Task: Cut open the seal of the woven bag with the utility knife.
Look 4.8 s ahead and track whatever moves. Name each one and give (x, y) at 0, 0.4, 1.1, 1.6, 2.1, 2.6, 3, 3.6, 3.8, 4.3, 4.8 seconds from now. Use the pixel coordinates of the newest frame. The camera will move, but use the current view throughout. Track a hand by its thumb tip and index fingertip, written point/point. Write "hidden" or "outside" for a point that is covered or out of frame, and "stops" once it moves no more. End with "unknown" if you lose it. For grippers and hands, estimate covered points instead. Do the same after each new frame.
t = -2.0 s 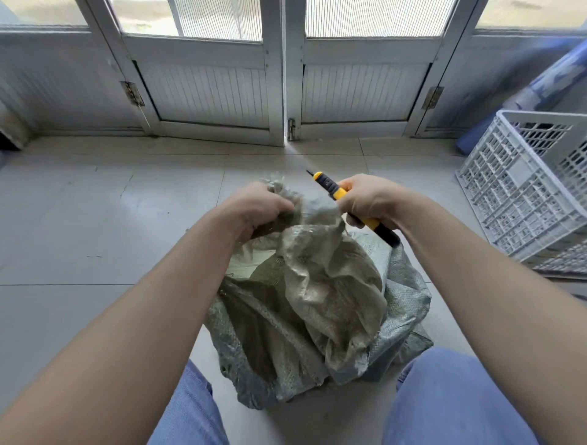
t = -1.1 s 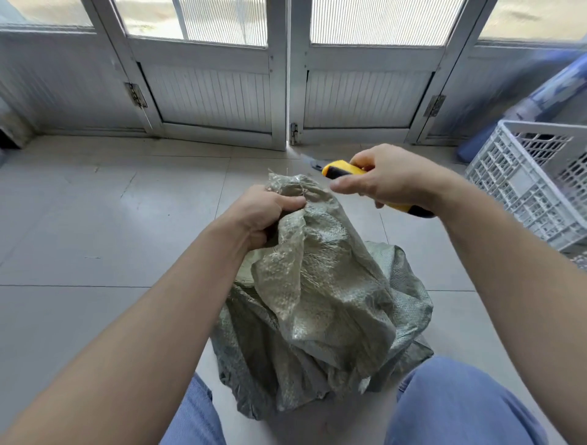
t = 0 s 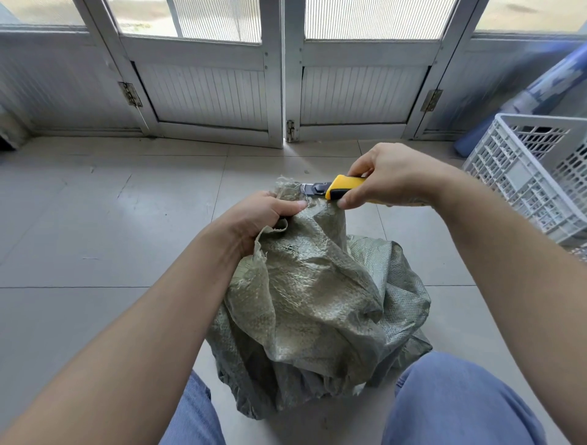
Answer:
yellow and black utility knife: (364, 191) (370, 191) (360, 190) (369, 192) (367, 197) (363, 206) (369, 205) (383, 203) (371, 206) (362, 201) (359, 198)
left hand: (311, 206)/(301, 212) (304, 199)/(294, 211) (305, 197)/(299, 209) (298, 194)/(296, 204) (294, 193)/(293, 200) (293, 191)/(292, 196) (294, 189)/(295, 200) (289, 195)/(288, 197) (298, 195)/(295, 209) stops
right hand: (335, 205)/(346, 198) (342, 202)/(354, 197) (323, 196)/(340, 197) (322, 193)/(342, 208) (327, 188)/(348, 206) (315, 202)/(338, 221) (322, 200)/(343, 220) (335, 201)/(361, 214) (332, 212)/(355, 212) (331, 216)/(348, 206) (334, 214)/(348, 201)

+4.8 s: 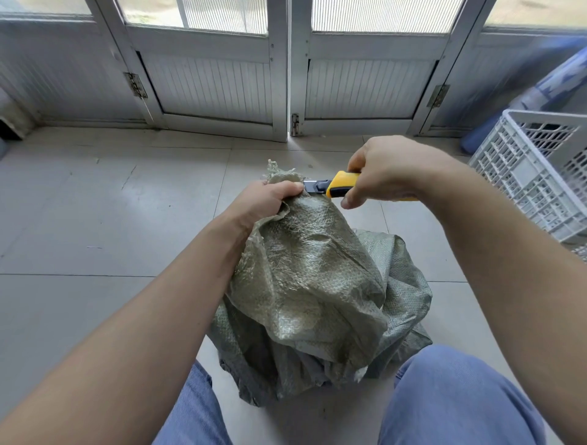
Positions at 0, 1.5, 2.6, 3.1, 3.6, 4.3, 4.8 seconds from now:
yellow and black utility knife: (363, 188) (369, 192) (370, 198) (368, 197) (367, 198) (367, 205) (373, 205)
left hand: (303, 181)/(298, 195) (297, 191)/(300, 197) (300, 195)/(296, 193) (299, 200)/(292, 182) (309, 205)/(290, 185) (305, 216)/(303, 203) (301, 211)/(302, 205)
right hand: (338, 203)/(352, 191) (328, 193)/(351, 198) (323, 194)/(348, 207) (325, 193)/(350, 204) (327, 196)/(353, 206) (326, 208)/(355, 218) (331, 206)/(361, 217)

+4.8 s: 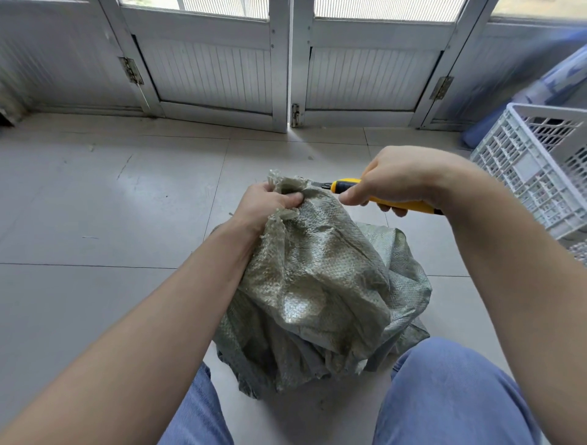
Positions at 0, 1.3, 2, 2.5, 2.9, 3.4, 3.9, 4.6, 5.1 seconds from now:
yellow and black utility knife: (378, 196) (368, 202) (384, 193) (363, 199) (372, 202) (371, 202) (368, 194) (357, 208) (373, 203)
left hand: (303, 202)/(304, 196) (300, 185)/(301, 193) (300, 199)/(284, 184) (303, 190)/(290, 183) (312, 209)/(304, 201) (304, 207)/(304, 209) (302, 208)/(303, 213) (303, 206)/(299, 195) (276, 204)/(284, 186)
right hand: (334, 197)/(364, 208) (331, 204)/(359, 211) (348, 181)/(371, 195) (327, 205)/(347, 209) (337, 206)/(368, 210) (340, 213)/(362, 208) (337, 203)/(359, 201) (315, 209)/(340, 216) (335, 204)/(359, 211)

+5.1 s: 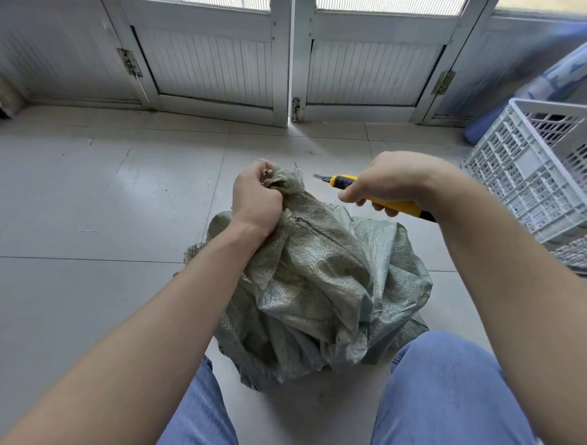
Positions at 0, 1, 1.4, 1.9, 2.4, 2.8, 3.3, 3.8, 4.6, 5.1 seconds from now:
yellow and black utility knife: (377, 195) (360, 179) (380, 192) (369, 201) (368, 184) (373, 179) (356, 186) (378, 180) (357, 181) (362, 199)
left hand: (279, 196)/(287, 178) (322, 206)/(316, 214) (297, 203)/(315, 193) (289, 211)/(311, 198) (288, 198)/(300, 197) (307, 174)/(318, 184) (307, 180)/(317, 194) (270, 195)/(279, 202) (297, 175)/(308, 186) (283, 189)/(295, 194)
right hand: (338, 196)/(363, 204) (335, 184)/(338, 181) (337, 189)/(350, 198) (331, 202)/(348, 210) (342, 190)/(367, 191) (337, 177)/(355, 176) (324, 188)/(345, 192) (348, 170)/(366, 180) (334, 185)/(355, 190) (326, 198)/(343, 205)

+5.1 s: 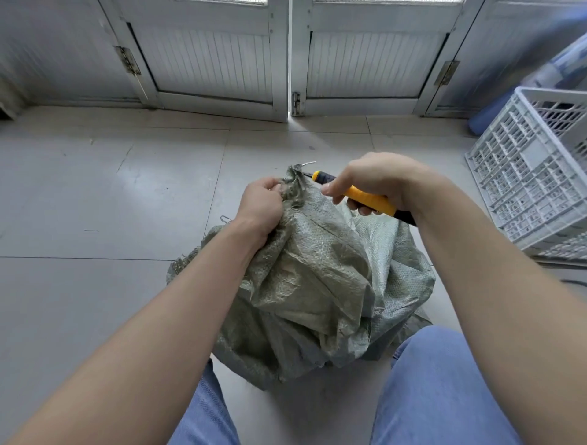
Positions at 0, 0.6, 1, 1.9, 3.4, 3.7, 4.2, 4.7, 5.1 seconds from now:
yellow and black utility knife: (360, 195) (374, 180) (391, 193) (373, 194) (376, 195) (381, 196) (374, 215) (369, 202) (377, 201)
left hand: (281, 186)/(293, 190) (297, 178)/(309, 192) (285, 183)/(296, 195) (310, 183)/(299, 186) (303, 192)/(303, 191) (296, 198)/(296, 199) (298, 193)/(301, 199) (302, 192)/(305, 199) (306, 187)/(310, 198)
right hand: (324, 194)/(341, 201) (344, 175)/(368, 180) (351, 193)/(366, 202) (337, 194)/(355, 199) (343, 203)/(369, 204) (346, 204)/(367, 205) (345, 226)/(365, 223) (338, 210)/(357, 209) (346, 203)/(367, 208)

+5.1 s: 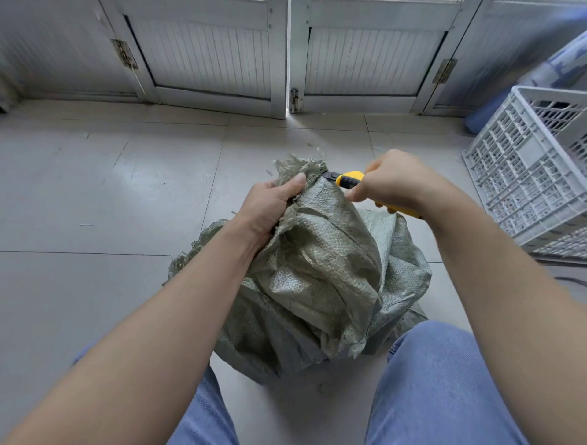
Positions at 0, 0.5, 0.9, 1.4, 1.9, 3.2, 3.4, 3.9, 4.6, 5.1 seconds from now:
green woven bag: (312, 275) (311, 276) (311, 275) (311, 274) (310, 272) (319, 265) (320, 269) (319, 267) (325, 272) (320, 276)
yellow and black utility knife: (375, 194) (366, 197) (361, 196) (365, 185) (379, 180) (419, 163) (424, 168) (415, 158) (417, 191) (390, 165)
left hand: (305, 179)/(308, 190) (298, 182)/(303, 191) (295, 182)/(299, 195) (292, 171)/(305, 189) (280, 166)/(289, 185) (312, 163)/(302, 172) (320, 179)/(307, 176) (315, 183)/(306, 175) (321, 179)/(322, 167) (336, 191)/(344, 184)
right hand: (344, 196)/(365, 200) (338, 205)/(359, 205) (337, 205)/(355, 204) (332, 185)/(359, 189) (346, 175)/(371, 182) (406, 154)/(408, 152) (404, 166)/(405, 163) (397, 160)/(400, 155) (379, 192)/(390, 194) (355, 157)/(360, 161)

